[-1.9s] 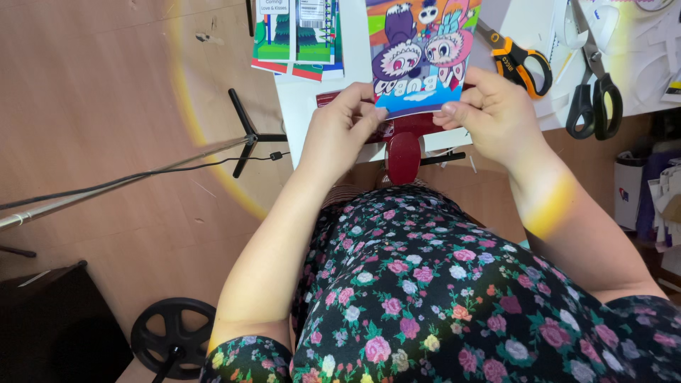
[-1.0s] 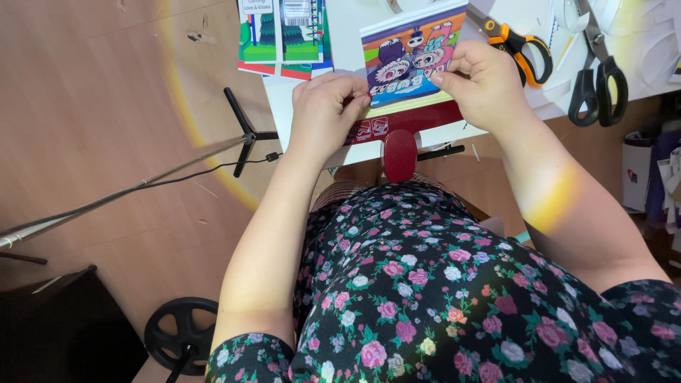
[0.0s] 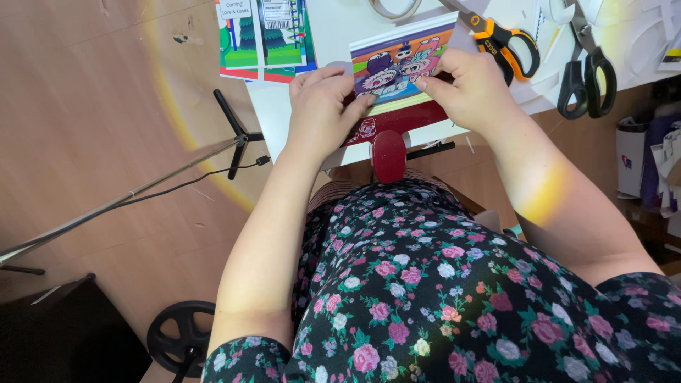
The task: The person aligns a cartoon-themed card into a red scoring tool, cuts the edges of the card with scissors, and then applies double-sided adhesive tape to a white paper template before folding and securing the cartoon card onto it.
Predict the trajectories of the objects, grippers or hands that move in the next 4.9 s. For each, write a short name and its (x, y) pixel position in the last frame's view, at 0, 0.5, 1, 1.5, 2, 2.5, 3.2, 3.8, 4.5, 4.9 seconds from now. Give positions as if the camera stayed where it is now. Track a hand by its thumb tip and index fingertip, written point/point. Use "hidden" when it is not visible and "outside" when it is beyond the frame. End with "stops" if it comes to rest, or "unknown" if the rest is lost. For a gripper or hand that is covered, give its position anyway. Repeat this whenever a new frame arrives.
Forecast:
cartoon-printed card pouch: (401, 62) (408, 67) (417, 84) (421, 91) (421, 81) (418, 81) (414, 77) (414, 93) (397, 60) (397, 63)
red paper crimping tool: (386, 118) (386, 118) (386, 118) (386, 118) (386, 118) (386, 118) (392, 123) (390, 118) (396, 137) (399, 135)
left hand: (371, 97)/(359, 98) (374, 97)/(355, 106) (376, 98)/(361, 104) (378, 102)/(371, 99) (378, 105)/(374, 93) (378, 105)/(370, 98) (379, 109)/(362, 108) (347, 152)/(362, 77) (366, 167)/(360, 103) (368, 162)/(361, 99)
right hand: (421, 82)/(420, 71) (426, 88)/(423, 79) (441, 100)/(445, 87) (431, 104)/(430, 90) (439, 99)/(435, 96) (435, 98)/(434, 89) (469, 123)/(477, 96) (466, 135)/(475, 101) (517, 153)/(498, 103) (521, 133)/(497, 108)

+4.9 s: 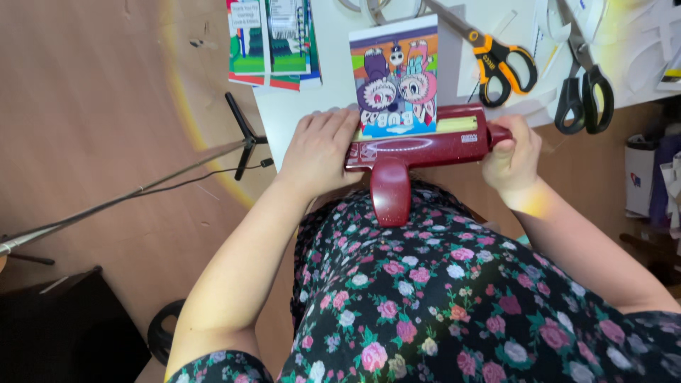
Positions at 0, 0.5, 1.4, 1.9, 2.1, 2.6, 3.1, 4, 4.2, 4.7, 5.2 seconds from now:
cartoon-printed card pouch: (395, 79) (397, 91) (397, 83) (399, 88) (399, 90) (396, 94) (388, 64) (399, 34) (389, 41) (395, 103) (400, 117)
red paper crimping tool: (394, 147) (396, 150) (393, 156) (395, 153) (397, 153) (399, 151) (406, 124) (437, 187) stops
left hand: (364, 171)/(359, 111) (363, 171)/(361, 115) (357, 176)/(362, 120) (358, 171)/(362, 116) (358, 169)/(362, 117) (361, 167)/(361, 114) (364, 157)/(357, 99) (385, 59)/(336, 19) (385, 79)/(375, 59) (413, 136)/(396, 100) (429, 168)/(408, 120)
right hand: (509, 151)/(490, 125) (500, 123)/(488, 124) (475, 182)/(487, 131) (490, 174)/(487, 140) (492, 164)/(485, 144) (498, 126)/(484, 132) (505, 103)/(491, 95) (578, 122)/(601, 100) (571, 124)/(588, 118) (537, 106)/(581, 112) (579, 121)/(600, 122)

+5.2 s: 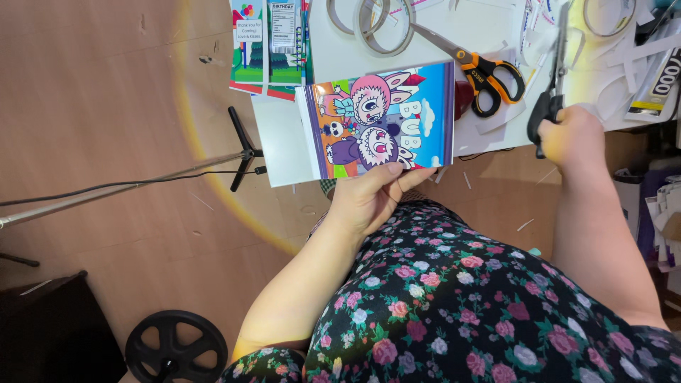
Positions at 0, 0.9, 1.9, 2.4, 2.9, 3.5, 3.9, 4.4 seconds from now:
cartoon-printed card pouch: (378, 121) (351, 97) (353, 102) (355, 103) (359, 103) (362, 99) (378, 112) (382, 117)
black pinking shears: (558, 81) (443, 158) (437, 168) (438, 166) (439, 167) (444, 172) (454, 167) (459, 160)
left hand: (401, 165)/(384, 124) (383, 130)/(389, 120) (389, 132)/(393, 138) (391, 125)/(389, 146) (390, 128)/(391, 140) (385, 131)/(389, 133) (395, 131)/(408, 133) (401, 143)/(406, 138)
right hand: (550, 135)/(568, 136) (455, 233)/(423, 192) (440, 238)/(420, 199) (433, 234)/(428, 208) (427, 234)/(432, 215) (451, 244)/(425, 207) (463, 234)/(429, 201) (464, 229)/(433, 195)

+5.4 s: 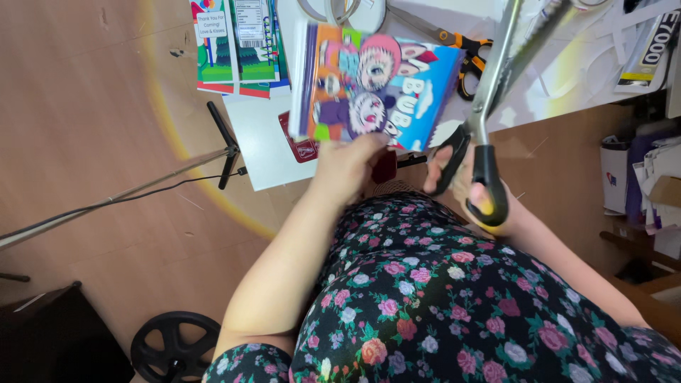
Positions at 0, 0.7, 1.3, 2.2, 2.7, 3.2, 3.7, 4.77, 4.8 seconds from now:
cartoon-printed card pouch: (372, 85) (349, 87) (355, 92) (358, 100) (359, 98) (366, 105) (361, 102) (414, 105) (418, 103)
black pinking shears: (481, 115) (436, 149) (436, 157) (438, 162) (437, 161) (443, 161) (440, 161) (474, 154) (480, 153)
left hand: (385, 133)/(379, 132) (310, 54)/(343, 19) (321, 56)/(357, 22) (324, 62)/(362, 26) (325, 62)/(363, 29) (328, 71)/(369, 33) (324, 69)/(364, 32) (391, 63)/(431, 30) (395, 64)/(435, 30)
right hand: (477, 195)/(441, 155) (465, 213)/(428, 191) (473, 235)/(420, 187) (457, 222)/(432, 200) (471, 235)/(420, 191) (461, 225)/(430, 197) (452, 224)/(436, 204) (478, 219)/(446, 183) (483, 218)/(449, 183)

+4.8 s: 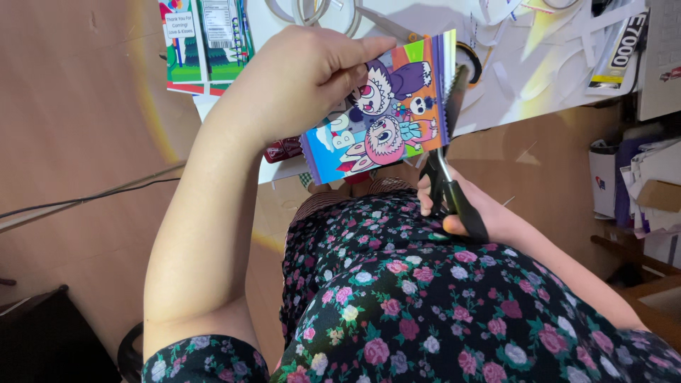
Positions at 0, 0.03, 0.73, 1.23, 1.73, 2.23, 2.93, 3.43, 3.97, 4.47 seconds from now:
cartoon-printed card pouch: (379, 111) (382, 109) (442, 105) (404, 117) (335, 129) (317, 93) (317, 94) (296, 78) outside outside
red paper crimping tool: (285, 150) (285, 150) (285, 150) (285, 150) (285, 150) (285, 150) (285, 150) (285, 150) (285, 150) (247, 72)
black pinking shears: (439, 160) (444, 159) (511, 134) (472, 132) (410, 148) (479, 71) (492, 78) stops
left hand: (354, 69)/(392, 37) (358, 70)/(397, 37) (441, 62)/(476, 30) (389, 84)/(419, 50) (308, 93)/(339, 62) (266, 96)/(279, 48) (288, 139)/(275, 97) (303, 139)/(279, 94) (267, 46)/outside unknown
right hand: (447, 223)/(421, 187) (452, 223)/(424, 187) (529, 192)/(484, 170) (487, 189)/(468, 173) (416, 172)/(408, 190) (451, 122)/(463, 123) (444, 100)/(450, 83) (321, 139)/(320, 145) (376, 127)/(375, 126) (310, 154)/(329, 113)

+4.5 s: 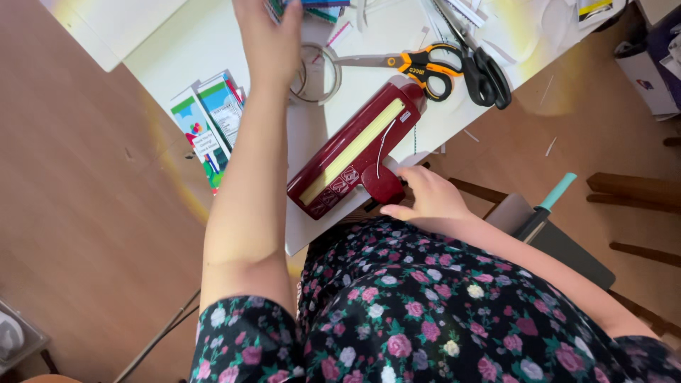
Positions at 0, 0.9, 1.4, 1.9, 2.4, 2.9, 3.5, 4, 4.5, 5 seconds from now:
cartoon-printed card pouch: (414, 70) (461, 44) stops
red paper crimping tool: (356, 152) (560, 98) (564, 75) (541, 68) stops
green and red printed wrappers: (209, 128) (324, 91) (320, 101) (309, 136) (347, 157) (378, 160) (390, 169) (404, 176) (386, 179) (381, 174)
blue printed wrappers: hidden (313, 108) (313, 108) (313, 108) (313, 108) (313, 108) (307, 136) (394, 200) (381, 191) (358, 173)
right hand: (383, 208)/(396, 170) (544, 130)/(564, 132) (541, 108)/(569, 106) (412, 176)/(413, 157) (385, 163)/(383, 152) (395, 157)/(390, 146) (398, 171)/(398, 153) (403, 176)/(414, 151) (401, 175)/(412, 146) (412, 151)/(417, 145)

